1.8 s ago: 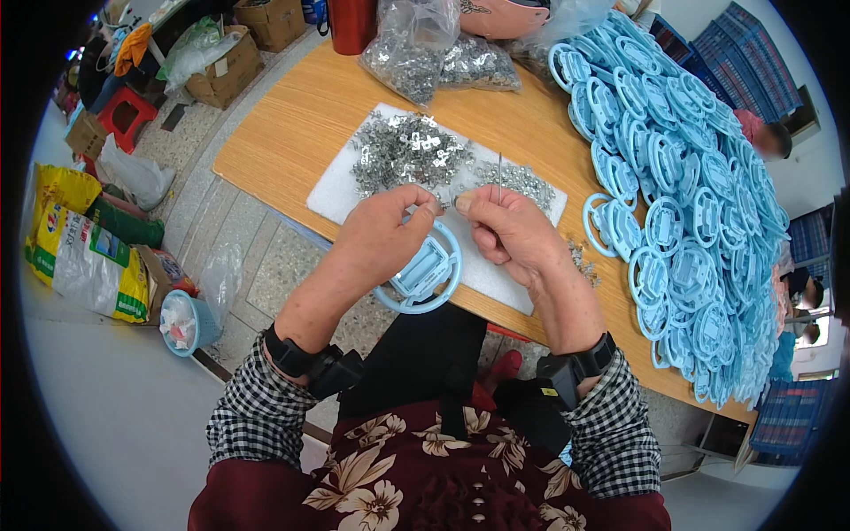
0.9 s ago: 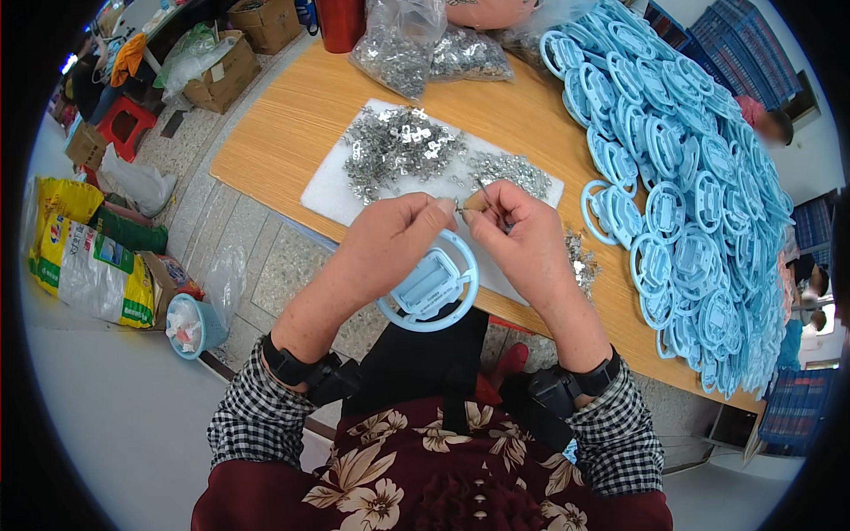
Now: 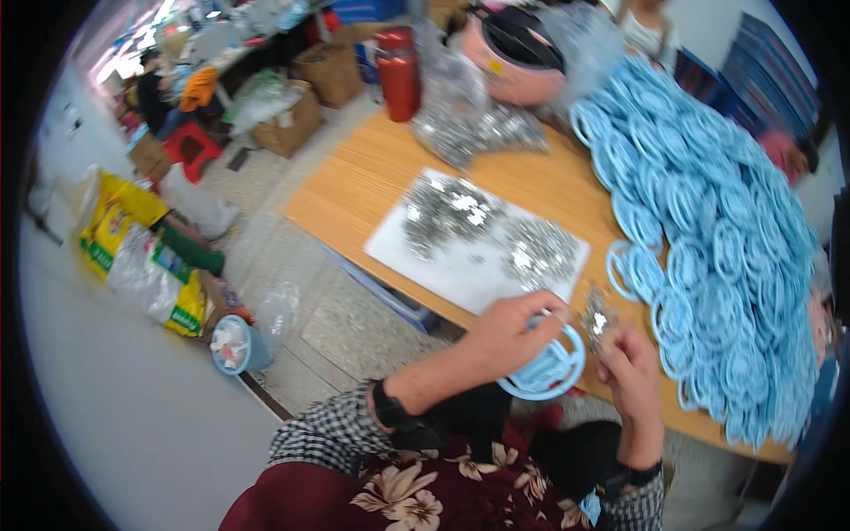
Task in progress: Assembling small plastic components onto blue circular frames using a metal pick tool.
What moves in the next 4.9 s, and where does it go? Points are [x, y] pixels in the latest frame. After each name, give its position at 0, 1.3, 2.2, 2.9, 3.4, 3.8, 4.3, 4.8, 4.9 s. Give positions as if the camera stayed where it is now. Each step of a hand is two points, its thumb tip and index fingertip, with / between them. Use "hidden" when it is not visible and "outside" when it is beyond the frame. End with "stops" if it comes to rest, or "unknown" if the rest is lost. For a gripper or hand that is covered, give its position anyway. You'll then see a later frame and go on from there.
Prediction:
blue circular plastic frame: [542, 358] [556, 368] [559, 339] [559, 376] [560, 353] [568, 365] [543, 350] stops
metal pick tool: hidden hidden [637, 373] [628, 376] [625, 358] [630, 358] [627, 350] [583, 349] [579, 346]
small metal contact plate: hidden hidden [601, 377] [591, 384] [592, 360] [586, 355] [578, 349] [571, 343] [569, 341]
left hand: [558, 317]/[558, 321] [550, 367]/[560, 323] [547, 342]/[544, 302] [551, 381]/[569, 345] [559, 352]/[559, 322] [574, 362]/[586, 325] [549, 342]/[553, 319] stops
right hand: [600, 346]/[599, 350] [596, 375]/[597, 371] [603, 383]/[603, 381] [594, 393]/[594, 390] [598, 368]/[599, 367] [601, 371]/[601, 369] [604, 356]/[605, 355] [573, 355]/[579, 348] [574, 351]/[580, 346]

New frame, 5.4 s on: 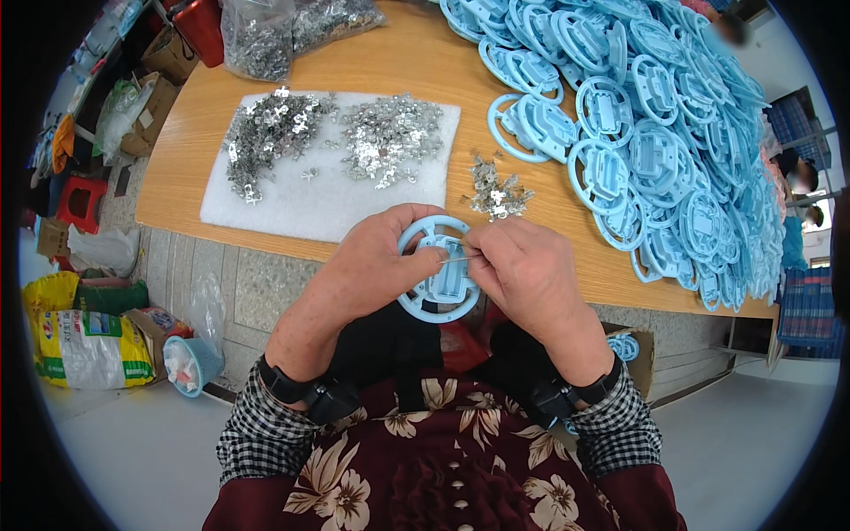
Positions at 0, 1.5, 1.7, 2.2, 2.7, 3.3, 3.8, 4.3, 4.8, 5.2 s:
blue circular plastic frame: [440, 269] [456, 284] [470, 278] [412, 252] [413, 261] [431, 264] [432, 259] [471, 288] [468, 306] [472, 305]
metal pick tool: [464, 258] [509, 241] [521, 238] [474, 241] [449, 246] hidden hidden hidden [558, 252] [563, 220]
left hand: [438, 255]/[443, 222] [446, 265]/[459, 233] [442, 253]/[458, 212] [411, 228]/[458, 223] [434, 261]/[456, 223] [450, 271]/[458, 217] [466, 269]/[479, 210] [474, 273]/[475, 237] [481, 302]/[472, 273] [488, 278]/[491, 265]
right hand: [477, 256]/[479, 247] [495, 264]/[486, 249] [502, 256]/[490, 242] [484, 258]/[465, 225] [463, 272]/[442, 234] [468, 294]/[467, 241] [463, 305]/[470, 258] [475, 343]/[485, 302] [538, 259]/[541, 237] [545, 232]/[550, 230]

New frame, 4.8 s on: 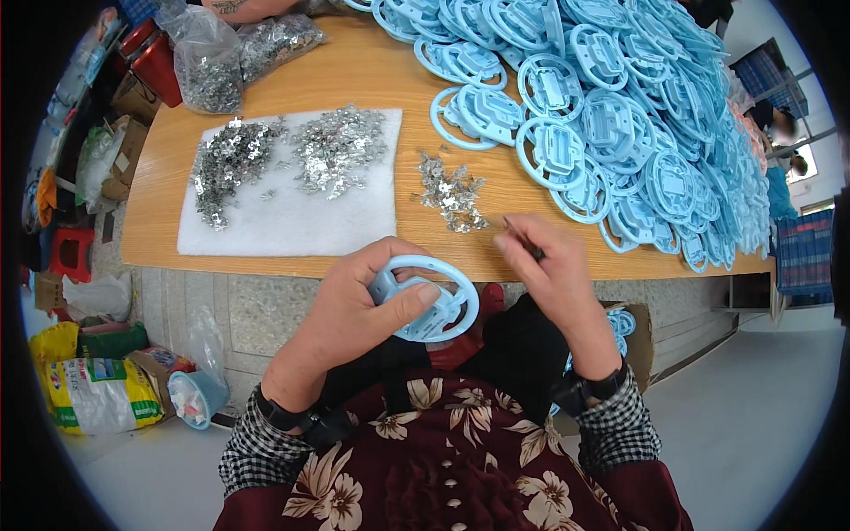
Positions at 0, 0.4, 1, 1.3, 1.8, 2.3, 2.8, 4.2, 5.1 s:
blue circular plastic frame: [428, 299] [434, 299] [445, 294] [415, 287] [406, 286] [411, 287] [428, 305] [373, 294] [388, 296]
metal pick tool: [519, 235] [523, 203] [492, 218] [499, 246] [423, 256] [479, 240] [480, 248] [390, 181] [437, 200]
small metal contact plate: hidden [500, 214] [471, 247] [459, 251] hidden hidden hidden hidden hidden
left hand: [437, 293]/[429, 267] [446, 269]/[449, 257] [461, 257]/[461, 261] [398, 235]/[423, 239] [386, 236]/[410, 232] [389, 245]/[412, 225] [415, 290]/[435, 241] [345, 271]/[364, 241] [387, 241]/[395, 244]
right hand: [499, 245]/[501, 222] [506, 217]/[512, 215] [482, 251]/[485, 248] [468, 257]/[473, 253] [433, 268]/[439, 258] [465, 257]/[466, 231] [457, 263]/[447, 280] [396, 199]/[394, 187] [407, 223]/[411, 225]

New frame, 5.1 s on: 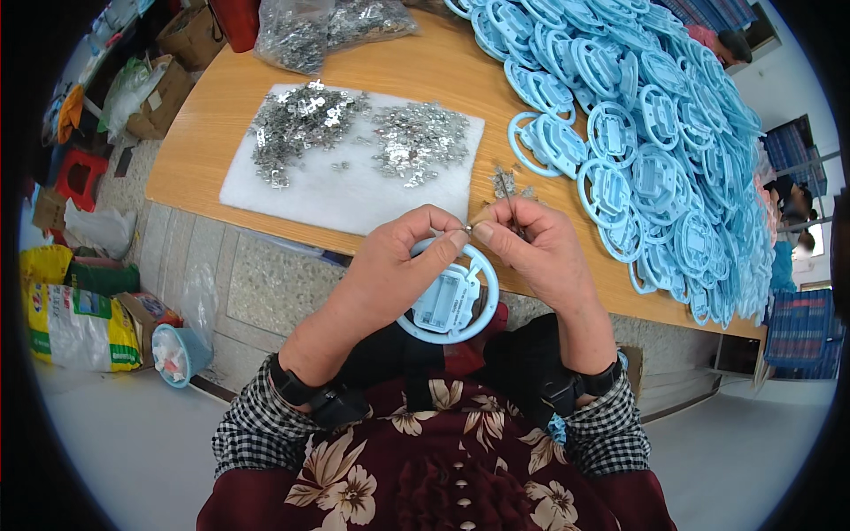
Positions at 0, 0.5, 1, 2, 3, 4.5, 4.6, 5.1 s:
blue circular plastic frame: [448, 292] [440, 274] [437, 276] [439, 277] [441, 275] [484, 289] [451, 274] [452, 274]
metal pick tool: [513, 212] [514, 242] [470, 245] [447, 281] hidden [544, 245] [546, 258] [515, 263]
small metal contact plate: [469, 230] [470, 243] [447, 243] hidden hidden hidden hidden hidden
left hand: [461, 240]/[461, 244] [434, 218]/[440, 223] [431, 218]/[439, 221] [434, 219]/[441, 222] [435, 217]/[441, 225] [459, 263]/[478, 235] [456, 258]/[480, 239] [467, 269]/[492, 252]
right hand: [483, 228]/[482, 230] [481, 244]/[485, 244] [459, 253]/[465, 245] [463, 281]/[450, 249] [491, 276]/[473, 253] [541, 267]/[519, 250] [523, 269]/[511, 246] [484, 268]/[498, 249]

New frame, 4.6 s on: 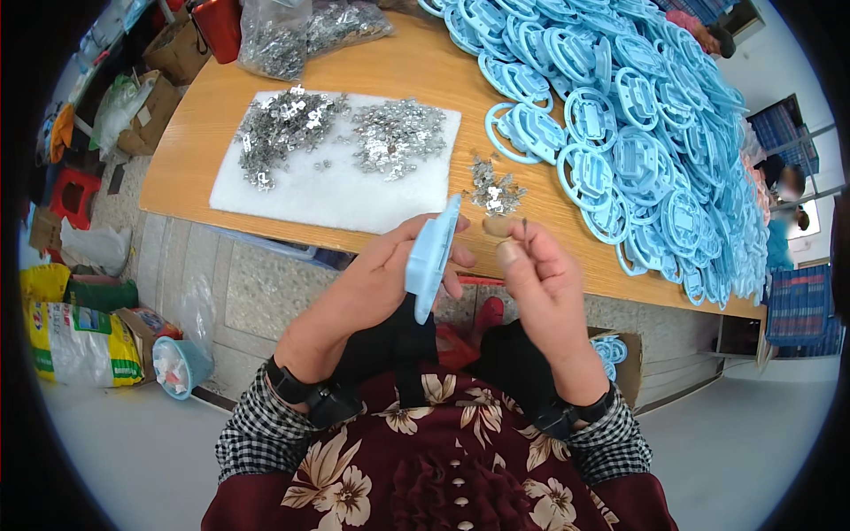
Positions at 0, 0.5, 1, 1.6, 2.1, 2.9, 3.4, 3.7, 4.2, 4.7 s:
blue circular plastic frame: [433, 258] [433, 256] [432, 261] [484, 277] [621, 340] hidden hidden hidden hidden hidden
metal pick tool: [526, 236] [495, 243] [529, 230] [559, 247] hidden hidden hidden hidden hidden [636, 291]
blue circular plastic frame: hidden hidden hidden hidden hidden [531, 84] [507, 80] [516, 71] [530, 75] [639, 171]
left hand: [437, 241]/[461, 223] [445, 250]/[472, 234] [430, 229]/[482, 224] [488, 259]/[521, 263] [524, 269]/[534, 273] [503, 90]/[533, 89] [477, 76]/[493, 73] [487, 76]/[505, 62] [514, 65]/[518, 59] [594, 155]/[619, 143]
right hand: [503, 248]/[491, 227] [465, 250]/[478, 231] [498, 241]/[492, 229] [529, 268]/[522, 260] [642, 346]/[635, 348] [597, 343]/[594, 345] [593, 340]/[589, 342] [593, 340]/[588, 343] [593, 334]/[587, 335] [622, 295]/[600, 293]

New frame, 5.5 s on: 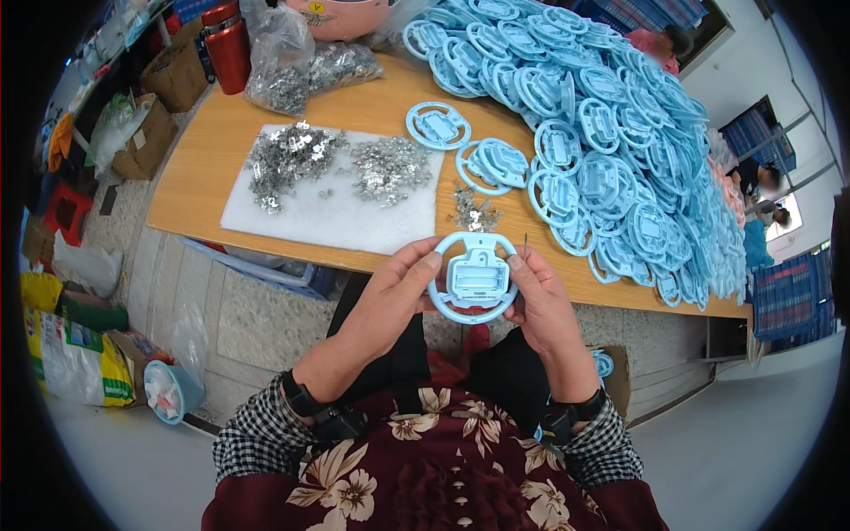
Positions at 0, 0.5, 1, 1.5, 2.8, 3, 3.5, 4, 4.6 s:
metal pick tool: [525, 248] [512, 259] [497, 269] [425, 207] [509, 274] [521, 271] [506, 259] [539, 263] [548, 254]
blue circular plastic frame: [473, 277] [462, 301] [442, 283] [411, 316] [462, 311] [473, 314] [461, 304] stops
left hand: [430, 256]/[445, 242] [446, 270]/[460, 266] [417, 251]/[435, 248] [402, 276]/[423, 274] [477, 277]/[470, 273] [489, 283]/[482, 279] [487, 273]/[478, 266] stops
right hand: [516, 254]/[500, 259] [498, 273]/[490, 281] [487, 280]/[481, 286] [422, 220]/[423, 209] [497, 289]/[494, 285] [507, 288]/[500, 287] [494, 278]/[490, 277] [534, 267]/[537, 260] [540, 258]/[544, 254]

